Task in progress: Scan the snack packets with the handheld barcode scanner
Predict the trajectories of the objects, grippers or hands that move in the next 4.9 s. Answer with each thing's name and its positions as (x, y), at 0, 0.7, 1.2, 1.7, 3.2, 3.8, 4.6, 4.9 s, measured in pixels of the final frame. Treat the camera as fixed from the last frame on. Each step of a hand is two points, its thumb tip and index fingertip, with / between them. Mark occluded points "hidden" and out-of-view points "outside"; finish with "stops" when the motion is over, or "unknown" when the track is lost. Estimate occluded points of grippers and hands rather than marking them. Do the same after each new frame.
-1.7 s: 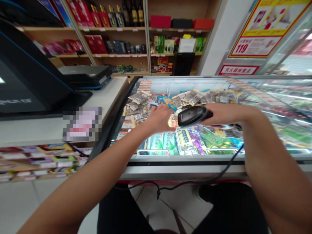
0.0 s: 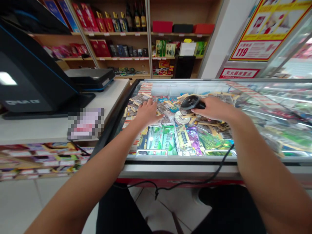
black handheld barcode scanner: (192, 104) (180, 114) (188, 102) (186, 102) (188, 101) (192, 98) (189, 106) (195, 100)
brown snack packet with tan ends: (163, 112) (162, 113) (149, 109) (149, 110) (149, 110) hidden hidden hidden
brown snack packet with tan ends: hidden hidden hidden hidden hidden (178, 116) (172, 116) (165, 115)
left hand: (164, 115)/(158, 105) (158, 121)/(162, 107) (150, 117)/(141, 106) (182, 137)/(180, 119) (182, 132)/(182, 120) (193, 147)/(185, 131) (191, 144)/(184, 126) (185, 137)/(176, 123)
right hand: (192, 112)/(196, 111) (185, 123)/(187, 122) (189, 110)/(189, 107) (184, 110)/(186, 111) (184, 110)/(187, 110) (185, 103)/(190, 108) (183, 113)/(191, 117) (187, 107)/(192, 112)

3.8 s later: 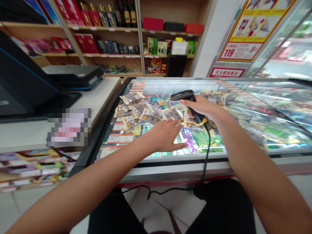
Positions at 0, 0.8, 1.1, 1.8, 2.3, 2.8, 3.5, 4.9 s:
black handheld barcode scanner: (185, 97) (182, 105) (188, 98) (194, 98) (195, 92) (190, 90) (182, 105) (198, 82)
brown snack packet with tan ends: (172, 116) (165, 116) (158, 115) (152, 118) hidden hidden hidden hidden
brown snack packet with tan ends: hidden hidden hidden (195, 122) (185, 118) (153, 112) (156, 113) (150, 114)
left hand: (187, 146)/(179, 130) (185, 143)/(177, 125) (179, 136)/(170, 123) (189, 147)/(189, 132) (173, 123)/(175, 121) (143, 113)/(147, 112) (147, 118)/(147, 114) (146, 135)/(157, 118)
right hand: (178, 102)/(183, 107) (176, 112)/(185, 116) (180, 106)/(185, 111) (188, 104)/(196, 111) (188, 98)/(196, 105) (184, 99)/(190, 102) (180, 116)/(189, 117) (191, 88)/(192, 91)

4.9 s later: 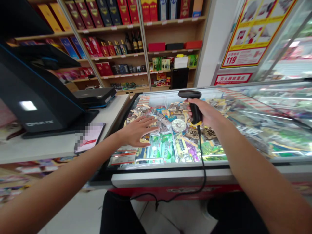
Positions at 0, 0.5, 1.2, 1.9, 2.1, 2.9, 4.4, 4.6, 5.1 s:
black handheld barcode scanner: (191, 96) (191, 96) (182, 115) (187, 102) (190, 99) (185, 106) (192, 96) (202, 88) (205, 87)
brown snack packet with tan ends: hidden (179, 113) (153, 118) (149, 120) hidden hidden hidden hidden hidden
brown snack packet with tan ends: (193, 133) (193, 133) (193, 133) (193, 133) (193, 133) (154, 110) (150, 117) hidden hidden
left hand: (150, 144)/(159, 128) (172, 117)/(175, 114) (148, 113)/(152, 114) (149, 115)/(149, 113) (190, 148)/(196, 135) (148, 105)/(147, 113) (148, 117)/(149, 116) (161, 117)/(163, 115) (176, 112)/(173, 108)
right hand: (186, 102)/(187, 104) (188, 100)/(190, 103) (183, 128)/(185, 126) (183, 116)/(193, 115) (184, 111)/(194, 112) (182, 119)/(190, 118) (185, 108)/(190, 109) (193, 97)/(195, 100) (196, 95)/(198, 98)

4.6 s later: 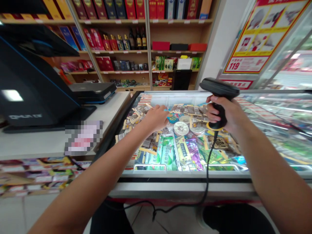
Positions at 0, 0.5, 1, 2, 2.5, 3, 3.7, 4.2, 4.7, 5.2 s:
black handheld barcode scanner: (219, 90) (221, 89) (196, 115) (218, 91) (222, 90) (209, 102) (198, 120) (196, 117) (222, 94) (226, 94)
brown snack packet with tan ends: (188, 110) (189, 109) (170, 119) (159, 118) hidden hidden hidden hidden hidden hidden
brown snack packet with tan ends: hidden hidden hidden hidden (188, 109) (185, 115) (174, 122) (144, 109) hidden hidden
left hand: (166, 118)/(167, 116) (181, 113)/(178, 109) (167, 126)/(175, 108) (159, 122)/(155, 114) (180, 117)/(181, 109) (183, 123)/(178, 114) (170, 127)/(171, 114) (146, 114)/(139, 111) (190, 138)/(192, 127) (197, 140)/(197, 138)
right hand: (207, 99)/(208, 103) (210, 98)/(211, 101) (194, 129)/(200, 126) (209, 99)/(210, 104) (213, 97)/(213, 101) (204, 109)/(206, 114) (199, 134)/(207, 132) (196, 131)/(205, 131) (216, 101)/(212, 106) (220, 101)/(216, 108)

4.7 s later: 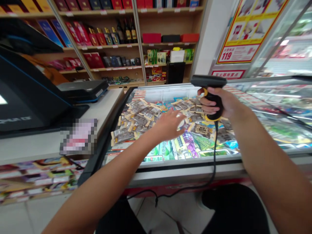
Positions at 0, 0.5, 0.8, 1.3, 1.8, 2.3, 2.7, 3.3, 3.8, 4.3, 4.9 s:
black handheld barcode scanner: (210, 83) (213, 82) (197, 102) (187, 118) (187, 110) (199, 90) (222, 75) (202, 97) (198, 108) (198, 109) (198, 99)
brown snack packet with tan ends: (195, 118) (196, 121) (167, 122) (163, 123) (137, 94) (144, 103) hidden hidden hidden hidden hidden
brown snack packet with tan ends: hidden hidden hidden hidden hidden hidden (196, 116) (179, 118) (165, 117) (164, 116) (150, 94)
left hand: (183, 129)/(185, 118) (190, 130)/(190, 128) (166, 114)/(161, 120) (160, 114)/(153, 119) (133, 93)/(135, 97) (147, 107)/(143, 104) (193, 125)/(185, 110) (172, 126)/(172, 113) (155, 123)/(157, 110) (154, 124)/(159, 108) (141, 98)/(141, 98)
right hand: (204, 90)/(201, 95) (208, 90)/(205, 97) (199, 114)/(203, 118) (190, 132)/(200, 129) (186, 124)/(194, 123) (196, 100)/(194, 103) (218, 78)/(212, 85) (202, 106)/(202, 109) (198, 123)/(210, 119) (198, 123)/(209, 122) (194, 110)/(204, 113)

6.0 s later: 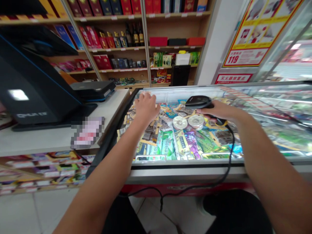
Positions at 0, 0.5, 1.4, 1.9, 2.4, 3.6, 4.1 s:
black handheld barcode scanner: (199, 103) (190, 107) (191, 110) (192, 111) (194, 107) (197, 101) (203, 96)
brown snack packet with tan ends: hidden (189, 128) (180, 123) (178, 121) (178, 121) (151, 119) (148, 120)
left hand: (160, 105)/(155, 101) (197, 136)/(189, 124) (205, 152)/(191, 133) (206, 153)/(190, 133) (203, 142)/(190, 130) (158, 132)/(146, 111) (186, 136)/(182, 122)
right hand: (195, 113)/(204, 116) (189, 116)/(193, 116) (189, 113)/(196, 119) (189, 116)/(197, 121) (190, 111)/(198, 117) (191, 105)/(196, 110) (196, 104)/(200, 106)

